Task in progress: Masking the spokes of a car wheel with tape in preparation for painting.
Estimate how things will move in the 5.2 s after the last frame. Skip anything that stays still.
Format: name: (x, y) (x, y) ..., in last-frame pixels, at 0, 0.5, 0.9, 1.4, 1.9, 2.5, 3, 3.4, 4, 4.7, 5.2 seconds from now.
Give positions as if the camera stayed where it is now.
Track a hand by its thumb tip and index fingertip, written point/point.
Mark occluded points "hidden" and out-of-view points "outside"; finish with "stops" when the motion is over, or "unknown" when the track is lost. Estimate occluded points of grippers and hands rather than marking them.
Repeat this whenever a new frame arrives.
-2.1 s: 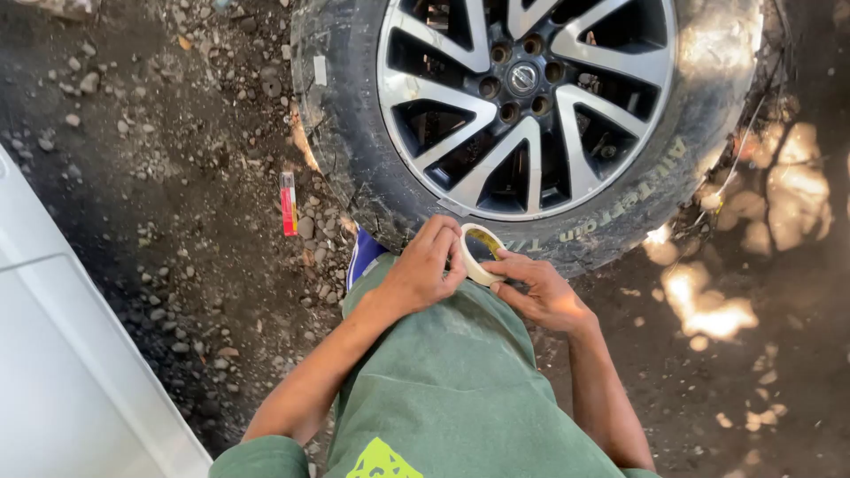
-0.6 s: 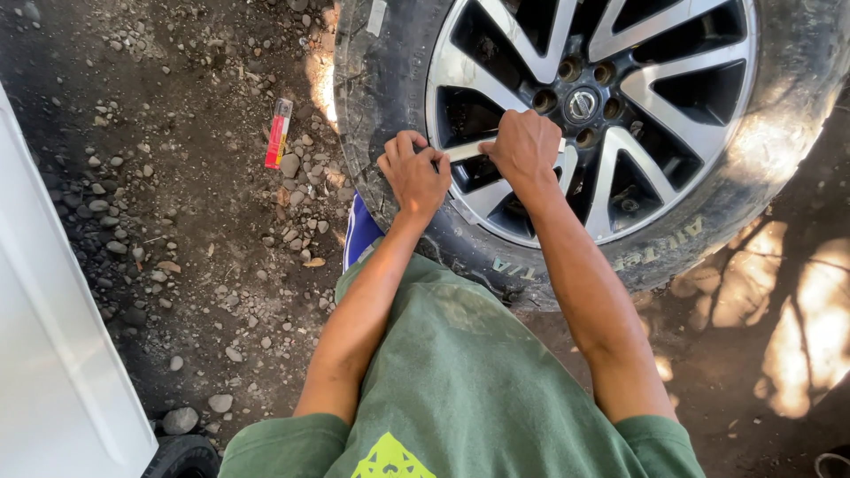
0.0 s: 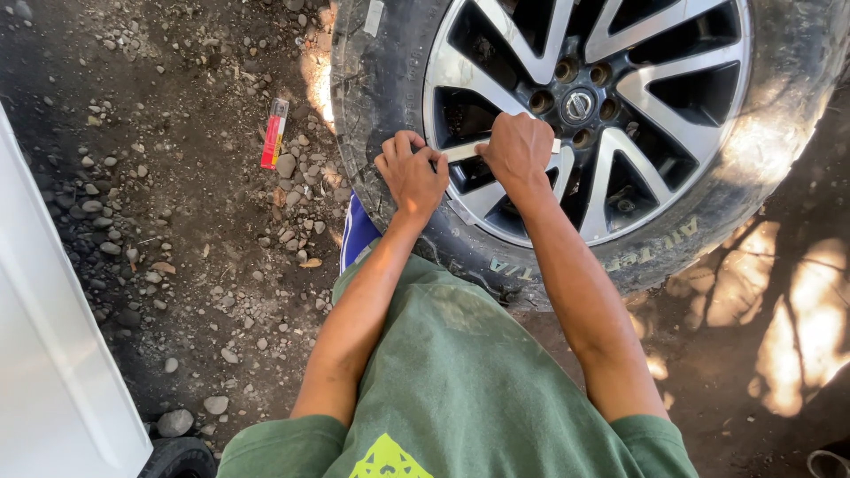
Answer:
left hand: (445, 158)/(436, 162) (442, 158)/(436, 161) (442, 159)/(436, 160) (439, 158)/(434, 162) (436, 158)/(434, 161) (438, 160)/(432, 163) (438, 159)/(423, 155) (476, 208)/(454, 159) (439, 184)/(433, 162) (477, 203)/(464, 161) (474, 205)/(473, 172)
right hand: (477, 151)/(505, 141) (478, 150)/(510, 148) (477, 148)/(507, 145) (476, 149)/(509, 145) (474, 150)/(509, 144) (472, 151)/(506, 149) (470, 151)/(503, 148) (471, 150)/(505, 149) (471, 153)/(503, 148) (475, 149)/(503, 149) (510, 154)/(522, 153)

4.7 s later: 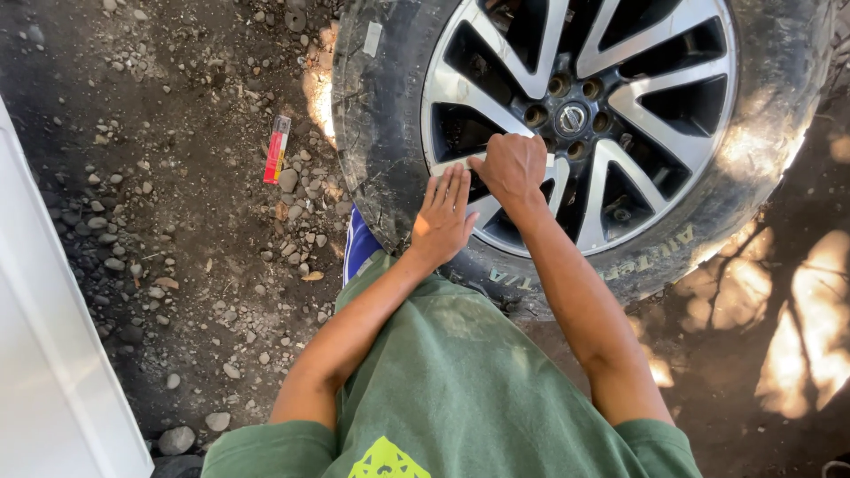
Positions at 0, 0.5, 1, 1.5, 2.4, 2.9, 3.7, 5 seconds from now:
roll of masking tape: (534, 161) (523, 163) (565, 146) (571, 142) (585, 146) (592, 148) (598, 146) (589, 151)
left hand: (475, 212)/(462, 172) (472, 215)/(471, 183) (474, 209)/(471, 183) (484, 204)/(483, 177) (523, 199)/(518, 169) (499, 210)/(495, 177) (469, 219)/(459, 190) (523, 196)/(517, 176)
right hand: (472, 161)/(499, 160) (505, 165)/(517, 164) (525, 146)/(550, 152) (525, 144)/(550, 149) (529, 141)/(552, 146) (546, 140)/(567, 139) (551, 142)/(574, 137) (546, 143)/(565, 137)

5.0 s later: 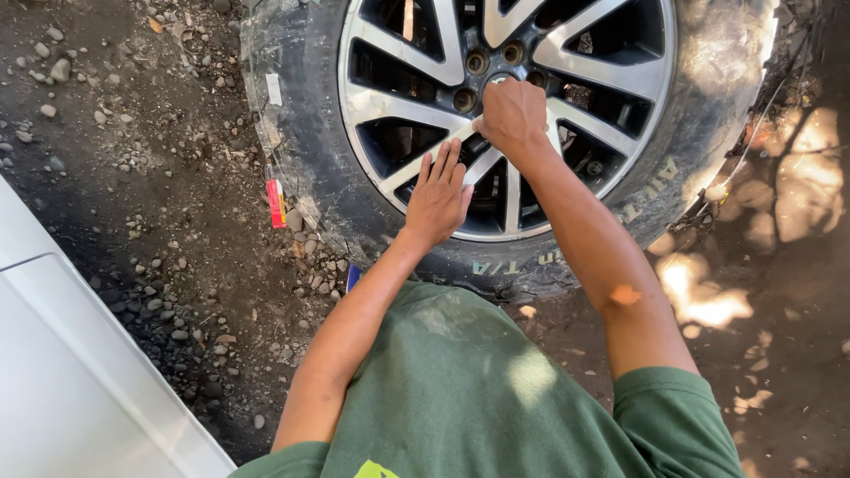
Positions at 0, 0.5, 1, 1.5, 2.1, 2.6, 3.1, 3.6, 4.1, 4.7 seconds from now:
roll of masking tape: (525, 121) (523, 120) (523, 130) (520, 133) (521, 124) (600, 155) (602, 170) (578, 206) (559, 217) (527, 226)
left hand: (471, 188)/(460, 168) (484, 183)/(469, 164) (487, 179)/(473, 144) (491, 176)/(475, 145) (501, 179)/(474, 144) (496, 183)/(472, 159) (461, 166)/(430, 127) (474, 130)/(422, 73) (462, 141)/(402, 73) (400, 192)/(375, 94)
right hand: (478, 127)/(496, 115) (477, 127)/(497, 114) (475, 143)/(481, 125) (483, 128)/(488, 127) (483, 133)/(485, 135) (597, 148)/(608, 130) (574, 179)/(628, 140) (559, 215)/(606, 180) (541, 226)/(587, 189) (510, 232)/(541, 204)

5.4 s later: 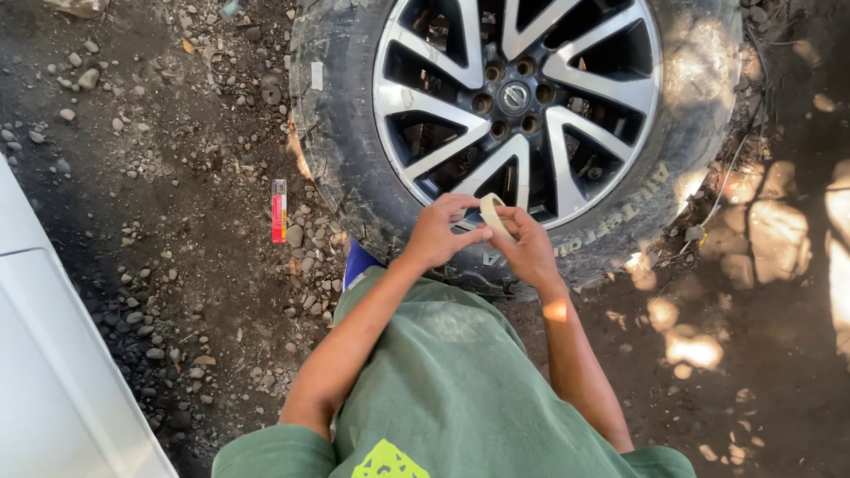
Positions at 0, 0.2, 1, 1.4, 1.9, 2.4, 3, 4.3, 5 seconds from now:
roll of masking tape: (497, 218) (492, 217) (430, 125) (460, 83) (460, 85) (468, 87) (473, 86) (524, 113) (524, 114)
left hand: (489, 232)/(481, 203) (476, 226)/(473, 218) (397, 109)/(393, 110) (373, 57)/(367, 54) (375, 53)/(366, 52) (363, 49)/(357, 31) (416, 124)/(413, 71) (428, 129)/(441, 87) (458, 134)/(470, 95)
right hand: (488, 228)/(491, 211) (481, 230)/(486, 214) (430, 116)/(428, 126) (418, 74)/(441, 88) (419, 70)/(439, 82) (419, 72)/(436, 86) (418, 75)/(437, 86) (475, 96)/(492, 107) (477, 97)/(491, 107)

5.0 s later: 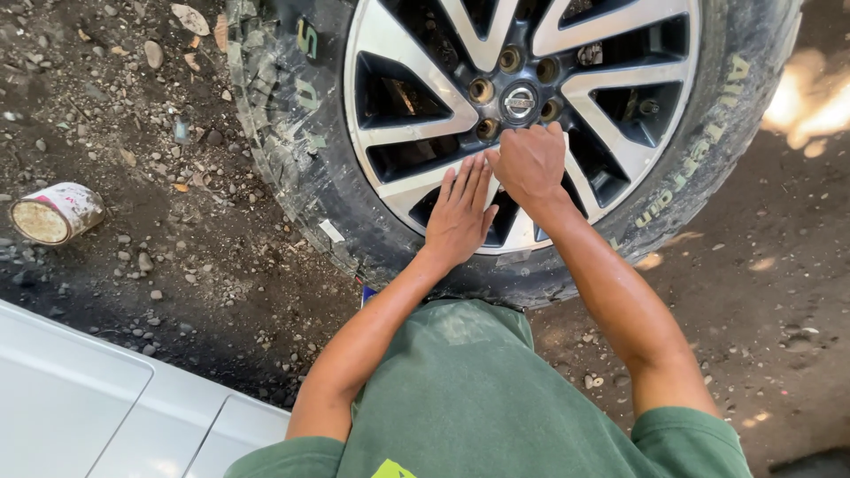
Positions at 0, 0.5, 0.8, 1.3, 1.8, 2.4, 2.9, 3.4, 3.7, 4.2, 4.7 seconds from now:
roll of masking tape: (549, 143) (549, 145) (535, 151) (585, 136) (580, 133) (575, 137) (574, 153) (627, 219) (613, 208) (611, 197) (621, 211)
left hand: (495, 208)/(484, 165) (468, 219)/(451, 177) (497, 211)/(491, 168) (500, 209)/(491, 169) (517, 201)/(504, 164) (533, 202)/(518, 156) (544, 205)/(525, 153) (538, 208)/(517, 158) (525, 199)/(503, 150) (524, 180)/(521, 137) (526, 194)/(520, 139)
right hand: (489, 153)/(509, 156) (488, 154)/(510, 158) (494, 163)/(513, 171) (521, 144)/(542, 144) (528, 139)/(532, 144) (520, 183)/(519, 158) (513, 160)/(516, 159) (609, 200)/(613, 192) (598, 195)/(602, 184) (600, 183)/(602, 172) (610, 197)/(614, 186)

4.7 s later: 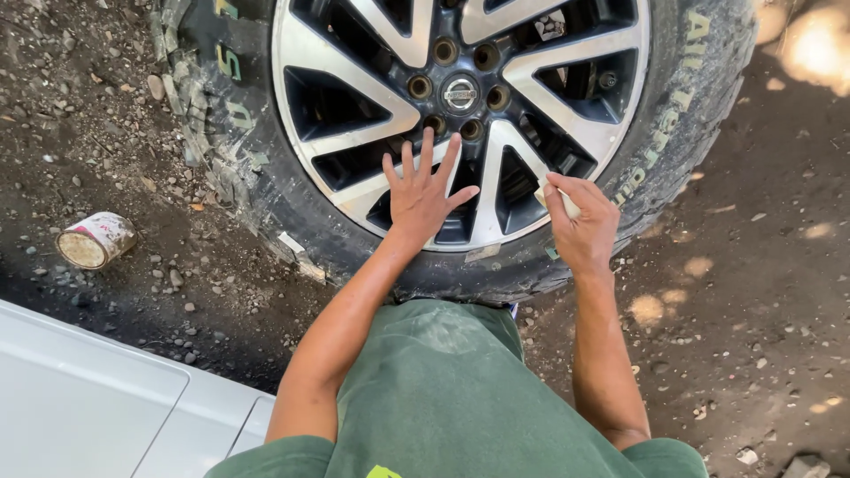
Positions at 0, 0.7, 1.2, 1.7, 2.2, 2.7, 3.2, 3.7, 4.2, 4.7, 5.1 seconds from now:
roll of masking tape: (562, 199) (500, 216) (503, 221) (488, 246) (433, 275) (432, 273) (425, 274) (425, 264) (405, 255) (439, 185) (448, 190)
left hand: (475, 189)/(456, 134) (464, 194)/(448, 141) (425, 220)/(394, 170) (393, 248)/(338, 209) (427, 267)/(426, 262) (407, 261)/(416, 261) (383, 259)/(390, 253) (387, 256)/(388, 254) (368, 249)/(366, 245) (368, 198)/(367, 196) (379, 210)/(370, 208)
right hand: (549, 186)/(552, 174) (488, 203)/(489, 189) (493, 209)/(495, 194) (480, 221)/(483, 202) (419, 284)/(405, 244) (413, 292)/(415, 261) (414, 299)/(426, 281) (408, 280)/(414, 266) (386, 272)/(394, 258) (407, 194)/(428, 186) (414, 200)/(440, 190)

